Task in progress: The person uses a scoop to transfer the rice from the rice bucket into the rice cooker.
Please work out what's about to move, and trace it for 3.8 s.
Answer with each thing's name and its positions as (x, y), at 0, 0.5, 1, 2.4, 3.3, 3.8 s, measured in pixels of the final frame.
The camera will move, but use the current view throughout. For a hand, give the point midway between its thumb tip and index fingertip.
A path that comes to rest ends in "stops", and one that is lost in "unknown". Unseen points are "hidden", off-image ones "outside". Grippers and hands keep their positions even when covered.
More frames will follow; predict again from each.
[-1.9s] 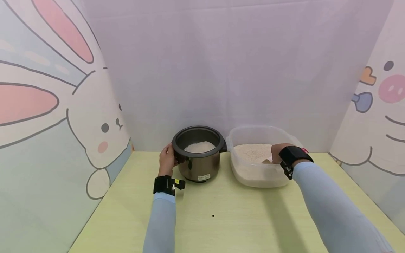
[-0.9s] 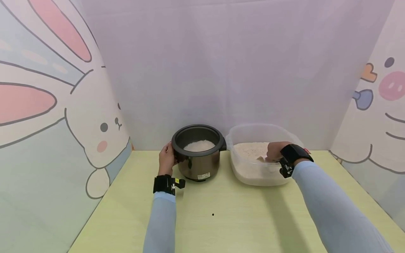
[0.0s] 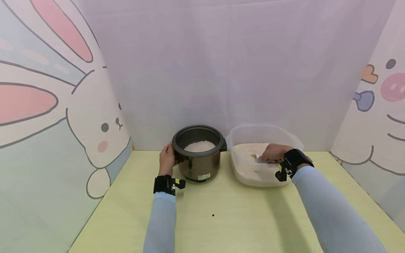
small white plastic rice scoop: (256, 158) (254, 157) (250, 153) (252, 130) (227, 116) (219, 115)
right hand: (267, 159) (266, 158) (263, 154) (262, 134) (237, 122) (228, 124)

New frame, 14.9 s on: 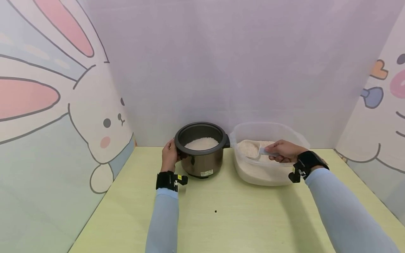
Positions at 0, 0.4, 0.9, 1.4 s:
small white plastic rice scoop: (251, 150) (252, 145) (256, 137) (252, 124)
right hand: (267, 151) (268, 148) (272, 140) (267, 128)

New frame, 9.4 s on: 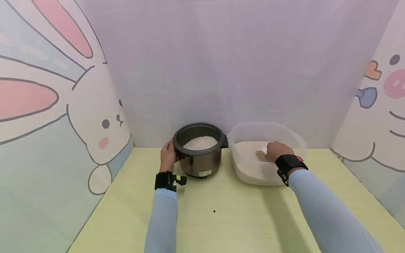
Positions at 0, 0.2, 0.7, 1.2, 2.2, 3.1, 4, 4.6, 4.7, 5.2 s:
small white plastic rice scoop: (262, 153) (260, 153) (259, 154) (256, 154) (249, 150) (249, 146) (262, 130) (249, 113) (244, 112) (223, 114)
right hand: (270, 157) (269, 157) (269, 158) (267, 158) (262, 155) (263, 148) (272, 134) (257, 121) (252, 120) (234, 124)

